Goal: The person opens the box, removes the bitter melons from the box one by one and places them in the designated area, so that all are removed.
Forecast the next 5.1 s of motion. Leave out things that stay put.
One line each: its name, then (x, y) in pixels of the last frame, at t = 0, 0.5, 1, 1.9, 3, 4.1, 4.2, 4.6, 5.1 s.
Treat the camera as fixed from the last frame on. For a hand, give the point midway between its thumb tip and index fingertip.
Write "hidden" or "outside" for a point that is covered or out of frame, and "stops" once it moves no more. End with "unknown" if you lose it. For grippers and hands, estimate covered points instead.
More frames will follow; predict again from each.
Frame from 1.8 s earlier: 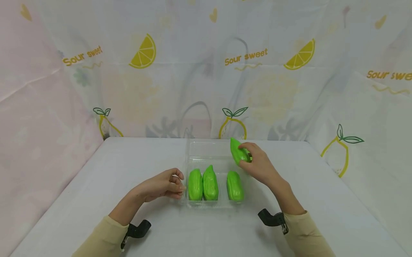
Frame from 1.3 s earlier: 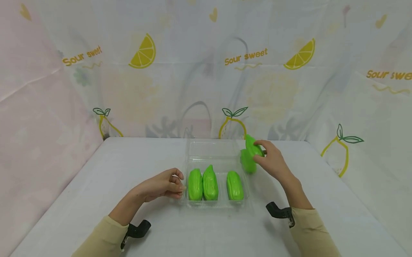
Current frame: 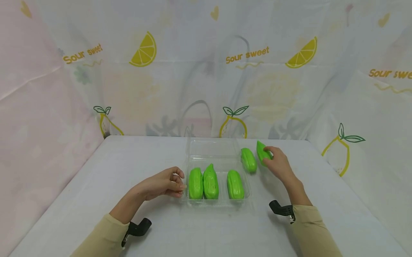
right hand: (262, 154) (258, 159) (258, 159) (260, 154) (235, 163) (228, 180) (228, 180) (228, 180) (223, 185)

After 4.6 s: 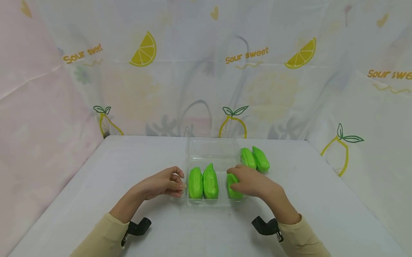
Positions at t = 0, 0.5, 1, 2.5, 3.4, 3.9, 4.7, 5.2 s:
green bitter melon: (234, 186) (231, 186) (231, 185) (235, 169) (251, 147) (261, 144) (271, 150) (273, 156)
right hand: (228, 180) (223, 185) (223, 186) (230, 172) (248, 152) (259, 148) (268, 151) (270, 156)

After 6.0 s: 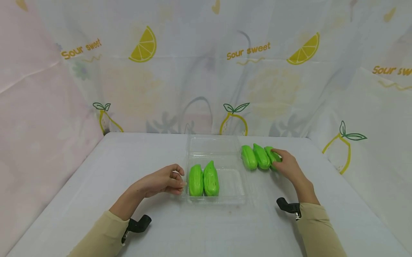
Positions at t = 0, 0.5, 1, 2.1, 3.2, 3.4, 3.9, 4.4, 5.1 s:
green bitter melon: (211, 180) (211, 180) (211, 180) (211, 180) (211, 180) (211, 180) (212, 179) (215, 175) (221, 164)
right hand: (271, 157) (272, 155) (272, 152) (244, 153) (202, 178) (200, 182) (204, 183) (211, 181) (218, 171)

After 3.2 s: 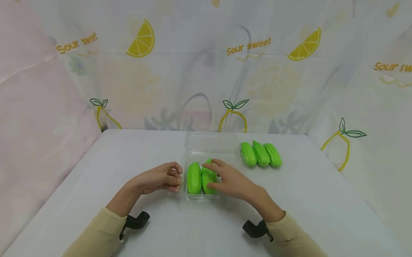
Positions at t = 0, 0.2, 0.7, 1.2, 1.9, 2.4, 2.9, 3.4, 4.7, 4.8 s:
green bitter melon: (209, 178) (209, 178) (211, 176) (214, 173) (221, 162) (229, 154) (244, 146) (260, 141) (283, 145) (284, 145)
right hand: (201, 176) (200, 180) (203, 181) (210, 178) (218, 168) (227, 160) (242, 151) (257, 145) (280, 148) (281, 149)

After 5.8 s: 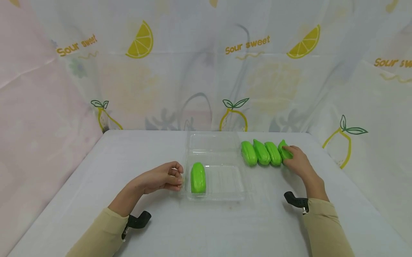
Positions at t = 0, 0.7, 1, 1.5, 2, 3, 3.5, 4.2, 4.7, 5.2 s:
right hand: (283, 154) (282, 155) (284, 153) (279, 143) (263, 141) (225, 154) (212, 165) (203, 170) (195, 175) (191, 182)

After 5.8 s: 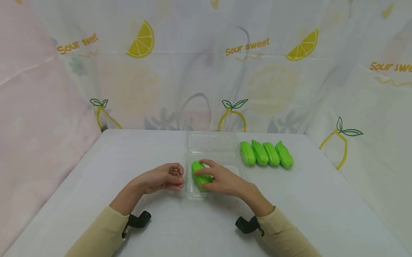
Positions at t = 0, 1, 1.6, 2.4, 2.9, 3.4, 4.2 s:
green bitter melon: (202, 176) (207, 170) (211, 165) (215, 162) (220, 158) (226, 153) (245, 142)
right hand: (194, 182) (203, 173) (208, 166) (213, 163) (218, 159) (224, 154) (243, 141)

